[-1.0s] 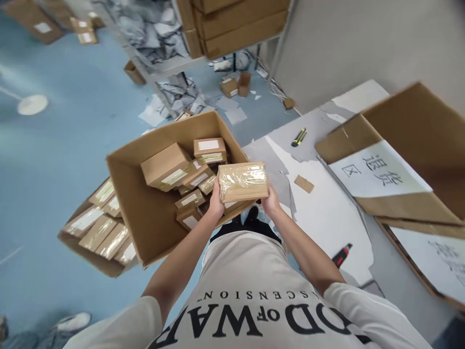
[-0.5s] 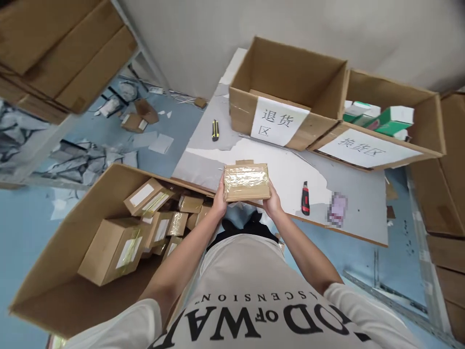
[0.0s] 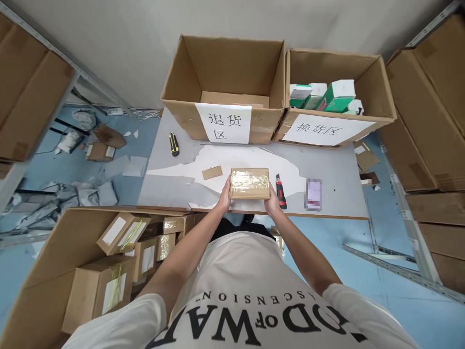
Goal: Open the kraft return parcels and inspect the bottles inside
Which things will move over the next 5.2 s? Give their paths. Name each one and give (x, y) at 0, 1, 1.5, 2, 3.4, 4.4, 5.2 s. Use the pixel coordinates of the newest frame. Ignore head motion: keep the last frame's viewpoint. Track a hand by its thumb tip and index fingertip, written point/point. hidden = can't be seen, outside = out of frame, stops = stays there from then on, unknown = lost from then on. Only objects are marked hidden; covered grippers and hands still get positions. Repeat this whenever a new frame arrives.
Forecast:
left hand: (228, 180)/(233, 174) (229, 175)/(235, 171) (231, 177)/(240, 180) (217, 170)/(225, 173) (224, 190)/(225, 188) (218, 185)/(222, 190) (222, 184)/(220, 193)
right hand: (269, 185)/(263, 177) (249, 189)/(253, 172) (269, 190)/(273, 179) (277, 180)/(269, 180) unknown

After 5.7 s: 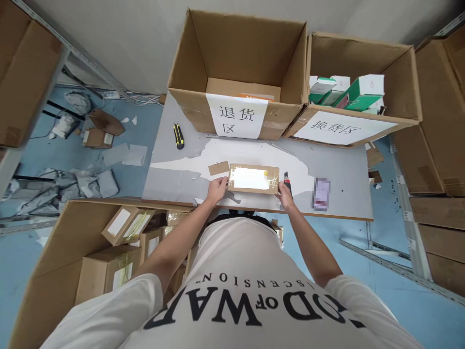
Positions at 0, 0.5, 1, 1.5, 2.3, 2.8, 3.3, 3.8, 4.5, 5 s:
red and black utility knife: (288, 183) (288, 183) (288, 183) (288, 183) (288, 183) (290, 186) (277, 164) (246, 179) (254, 181) (294, 184)
left hand: (226, 178)/(229, 182) (231, 188)/(231, 186) (232, 179)/(229, 190) unknown
right hand: (280, 183)/(273, 184) (271, 189)/(270, 185) (270, 182)/(272, 191) (273, 193)/(272, 186) (273, 182)/(273, 190) (283, 188)/(288, 186) (279, 175)/(279, 159) (262, 180)/(243, 174) (266, 183)/(249, 177) (312, 193)/(288, 184)

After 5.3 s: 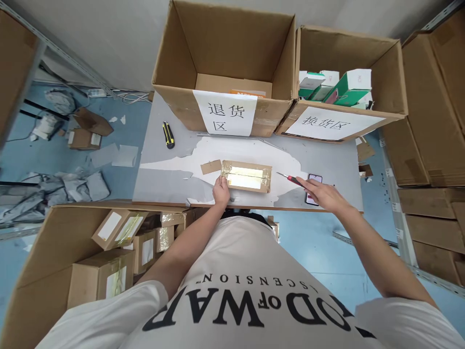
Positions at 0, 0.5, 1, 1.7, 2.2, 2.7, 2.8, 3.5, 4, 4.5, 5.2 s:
red and black utility knife: (292, 179) (280, 187) (281, 189) (284, 200) (293, 194) (277, 192) (278, 190) (263, 148) (279, 170) (266, 195) (283, 164)
left hand: (223, 178)/(224, 176) (222, 178)/(220, 174) (246, 195)/(247, 164) (247, 190)/(245, 163) (249, 188)/(244, 161) (225, 164)/(226, 162) (225, 164)/(226, 162) (231, 192)/(228, 192) (229, 169)/(228, 166) (246, 150)/(247, 149) (223, 164)/(223, 164)
right hand: (308, 191)/(295, 178) (281, 188)/(277, 186) (281, 192)/(283, 182) (286, 207)/(281, 196) (290, 199)/(289, 191) (275, 193)/(275, 192) (276, 191)/(276, 190) (262, 149)/(265, 149) (278, 176)/(278, 173) (265, 198)/(264, 195) (282, 166)/(281, 165)

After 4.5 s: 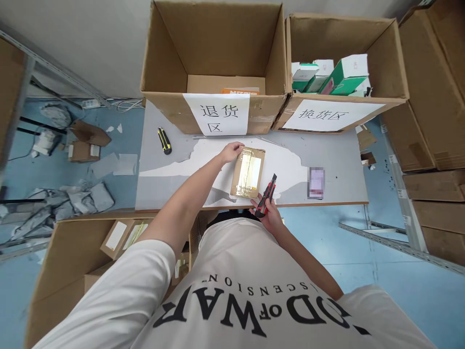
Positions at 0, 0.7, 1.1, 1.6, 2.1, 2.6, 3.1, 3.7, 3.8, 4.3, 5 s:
red and black utility knife: (267, 196) (282, 163) (278, 157) (280, 179) (278, 180) (281, 189) (285, 186) (289, 184) (287, 179) (282, 182) (281, 192)
left hand: (244, 149)/(245, 147) (222, 166)/(222, 165) (223, 181)/(218, 175) (242, 191)/(240, 159) (243, 189)/(239, 161) (243, 189)/(239, 162) (243, 189)/(239, 162) (244, 184)/(240, 164) (244, 185)/(241, 167) (243, 187)/(241, 171) (242, 186)/(242, 178)
right hand: (267, 197)/(266, 194) (282, 163)/(281, 161) (278, 160)/(277, 157) (283, 188)/(283, 173) (286, 188)/(281, 174) (290, 198)/(282, 182) unknown

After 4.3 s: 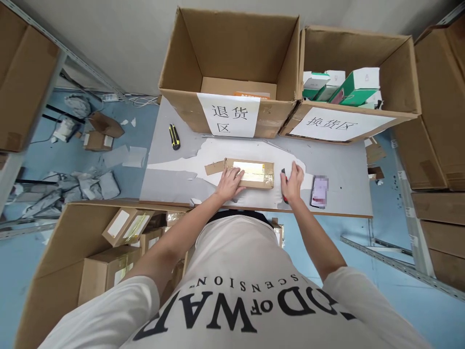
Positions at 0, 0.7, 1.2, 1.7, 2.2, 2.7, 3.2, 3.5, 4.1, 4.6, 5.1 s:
red and black utility knife: (284, 185) (273, 198) stops
crumpled white packing paper: hidden hidden (248, 174) (248, 174) (248, 174) (248, 174) (248, 174) (248, 174) (244, 173) (248, 171) (181, 155)
left hand: (245, 188)/(245, 172) (244, 187)/(245, 179) (242, 184)/(242, 189) (235, 192)/(238, 195) (244, 185)/(244, 188) (245, 183)/(236, 161) (237, 194)/(224, 158) (242, 192)/(221, 162) (241, 184)/(237, 171) (250, 171)/(249, 148) (183, 157)/(182, 153)
right hand: (281, 176)/(288, 164) (256, 176)/(253, 161) (262, 171)/(253, 162) (259, 155)/(266, 158) (256, 177)/(253, 179) (259, 187)/(268, 170) (259, 196)/(275, 166) (264, 190)/(273, 163) (248, 177)/(259, 168) (257, 175)/(264, 164) (251, 160)/(250, 150)

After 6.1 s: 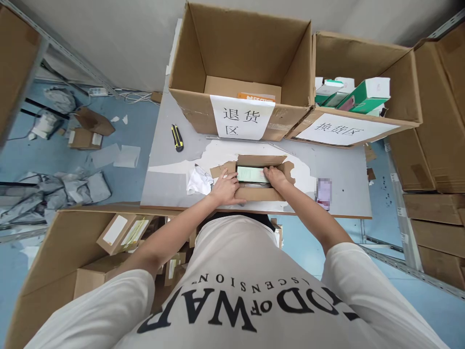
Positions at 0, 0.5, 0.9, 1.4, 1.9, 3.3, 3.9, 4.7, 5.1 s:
small taped kraft parcel: (259, 178) (258, 177) (261, 176) (258, 167) (261, 155) stops
green and white product box: (252, 174) (257, 178) (263, 182) (281, 177) (275, 217) (260, 205) (253, 203) (258, 202) (258, 202)
left hand: (246, 200)/(240, 191) (246, 202)/(240, 192) (248, 200)/(243, 188) (236, 174)/(242, 177) (239, 172)/(242, 155) (254, 204)/(250, 180) (254, 202)/(251, 185) (254, 204)/(250, 184) (251, 203)/(251, 184)
right hand: (271, 175)/(267, 172) (275, 181)/(270, 169) (262, 181)/(262, 168) (275, 171)/(270, 153) (273, 210)/(264, 199) (256, 200)/(257, 187) (259, 189)/(257, 177) (268, 198)/(257, 199) (264, 198)/(253, 188)

